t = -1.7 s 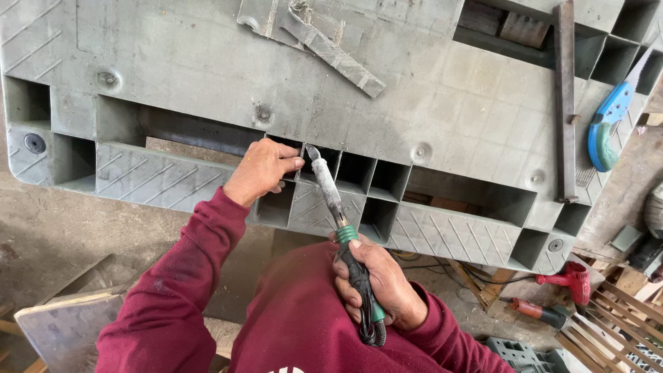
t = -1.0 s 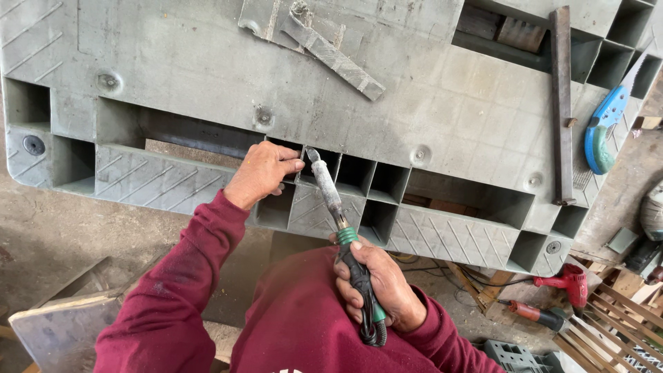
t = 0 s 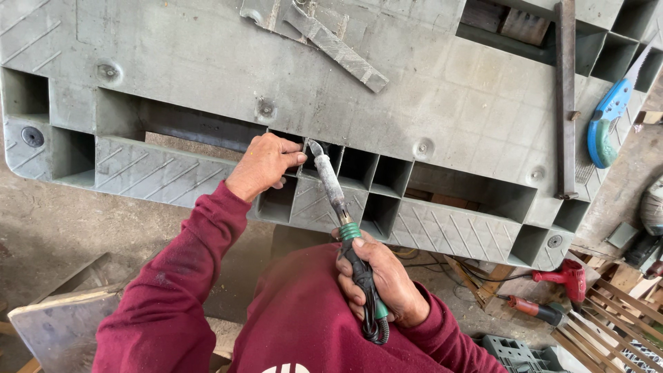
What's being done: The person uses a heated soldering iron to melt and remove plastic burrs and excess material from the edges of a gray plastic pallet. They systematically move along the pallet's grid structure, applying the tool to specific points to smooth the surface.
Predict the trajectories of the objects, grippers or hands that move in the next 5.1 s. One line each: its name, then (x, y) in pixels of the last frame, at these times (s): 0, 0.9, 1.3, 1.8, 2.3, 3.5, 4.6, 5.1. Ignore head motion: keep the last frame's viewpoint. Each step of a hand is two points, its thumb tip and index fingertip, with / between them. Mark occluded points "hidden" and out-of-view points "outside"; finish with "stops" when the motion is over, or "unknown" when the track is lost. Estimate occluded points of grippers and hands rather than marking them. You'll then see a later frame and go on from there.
green-handled soldering iron: (348, 227) (347, 226) (348, 226) (348, 226) (425, 210) (422, 167) (416, 183) (410, 185)
left hand: (304, 156)/(301, 154) (304, 157)/(302, 149) (305, 157)/(303, 151) (306, 156)/(305, 149) (310, 156)/(303, 146) (321, 159)/(315, 163) (316, 158)/(303, 146) (411, 372)/outside
right hand: (360, 239)/(332, 233) (358, 238)/(332, 234) (357, 237)/(331, 232) (357, 238)/(331, 233) (433, 242)/(435, 199) (435, 186)/(422, 150) (430, 190)/(424, 194) (428, 185)/(421, 204)

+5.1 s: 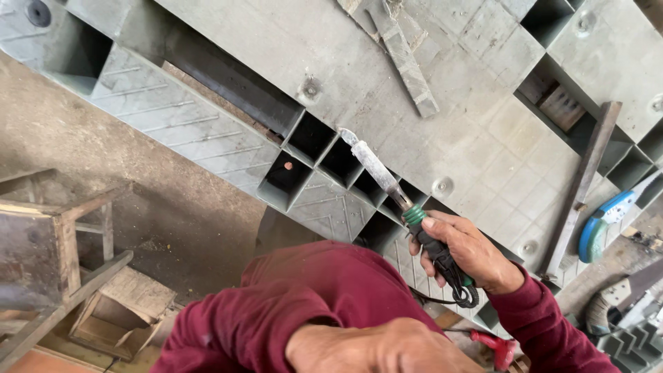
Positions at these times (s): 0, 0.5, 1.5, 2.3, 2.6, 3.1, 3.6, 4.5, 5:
green-handled soldering iron: (410, 212) (407, 226) (398, 200) (397, 184) (400, 186) (389, 230) (375, 226) (373, 234) (373, 235)
left hand: outside (395, 367)/(393, 357) (317, 158)/(315, 141) (316, 158)/(314, 140) (316, 158)/(315, 140) (313, 152)/(314, 141) (313, 152)/(314, 144) (316, 146)/(310, 146) (313, 150)/(310, 148)
right hand: (430, 218)/(414, 233) (415, 239)/(404, 237) (416, 241)/(408, 194) (432, 226)/(410, 176) (430, 231)/(417, 180) (406, 257)/(391, 240) (393, 247)/(376, 236) (388, 259)/(378, 238) (388, 257)/(379, 236)

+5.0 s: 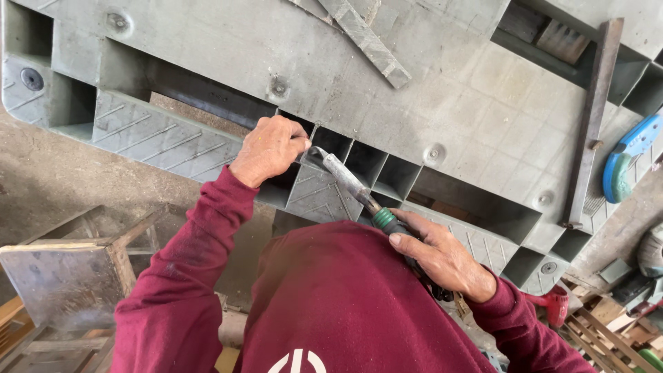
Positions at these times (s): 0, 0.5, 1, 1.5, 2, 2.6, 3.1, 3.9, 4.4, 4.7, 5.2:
green-handled soldering iron: (380, 216) (382, 213) (380, 209) (382, 207) (383, 209) (384, 204) stops
right hand: (396, 235)/(389, 215) (395, 234)/(385, 214) (393, 234)/(389, 205) (396, 229)/(385, 201) (397, 233)/(387, 205) (397, 225)/(394, 196) (393, 224)/(391, 192) (396, 222)/(391, 192) (397, 226)/(387, 196) (396, 230)/(389, 197) (396, 222)/(386, 192)

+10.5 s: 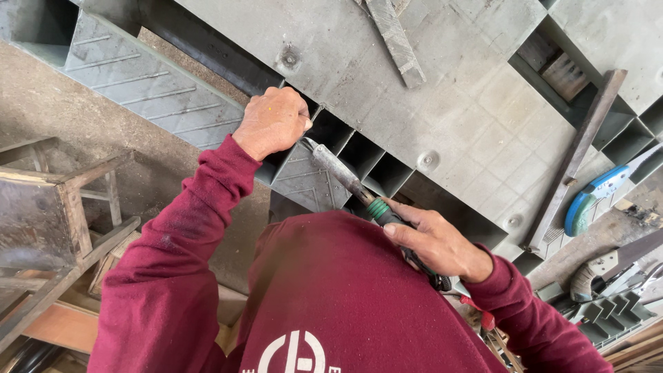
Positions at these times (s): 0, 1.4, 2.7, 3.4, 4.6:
green-handled soldering iron: (375, 207) (368, 219) (370, 222) (371, 218) (355, 203)
left hand: (306, 124)/(303, 123) (307, 122)/(301, 119) (306, 121)/(301, 119) (305, 118)/(301, 116) (317, 112)/(317, 104)
right hand: (388, 230)/(375, 203) (374, 247)/(371, 210) (381, 248)/(370, 218) (378, 244)/(375, 213) (357, 230)/(356, 199)

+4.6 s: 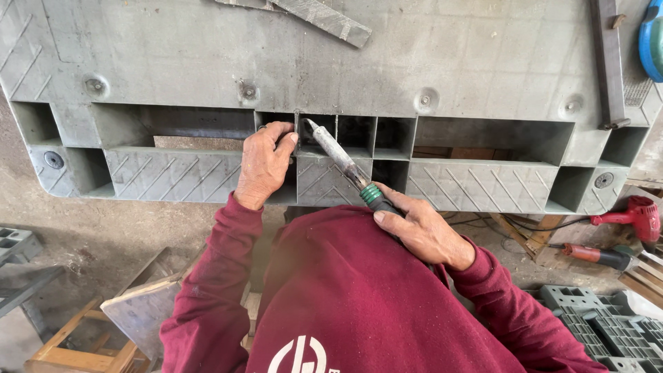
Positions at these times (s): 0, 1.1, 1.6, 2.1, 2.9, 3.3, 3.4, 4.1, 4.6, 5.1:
left hand: (294, 134)/(293, 127) (293, 139)/(290, 138) (292, 139)/(289, 137) (293, 139)/(290, 136) (293, 138)/(289, 137) (293, 138)/(290, 137) (293, 138)/(290, 137) (292, 146)/(290, 146) stops
right hand: (380, 215)/(372, 186) (388, 205)/(378, 175) (393, 208)/(385, 180) (391, 209)/(384, 181) (388, 209)/(379, 179) (386, 209)/(374, 181) (385, 209)/(374, 180) (393, 215)/(386, 183) stops

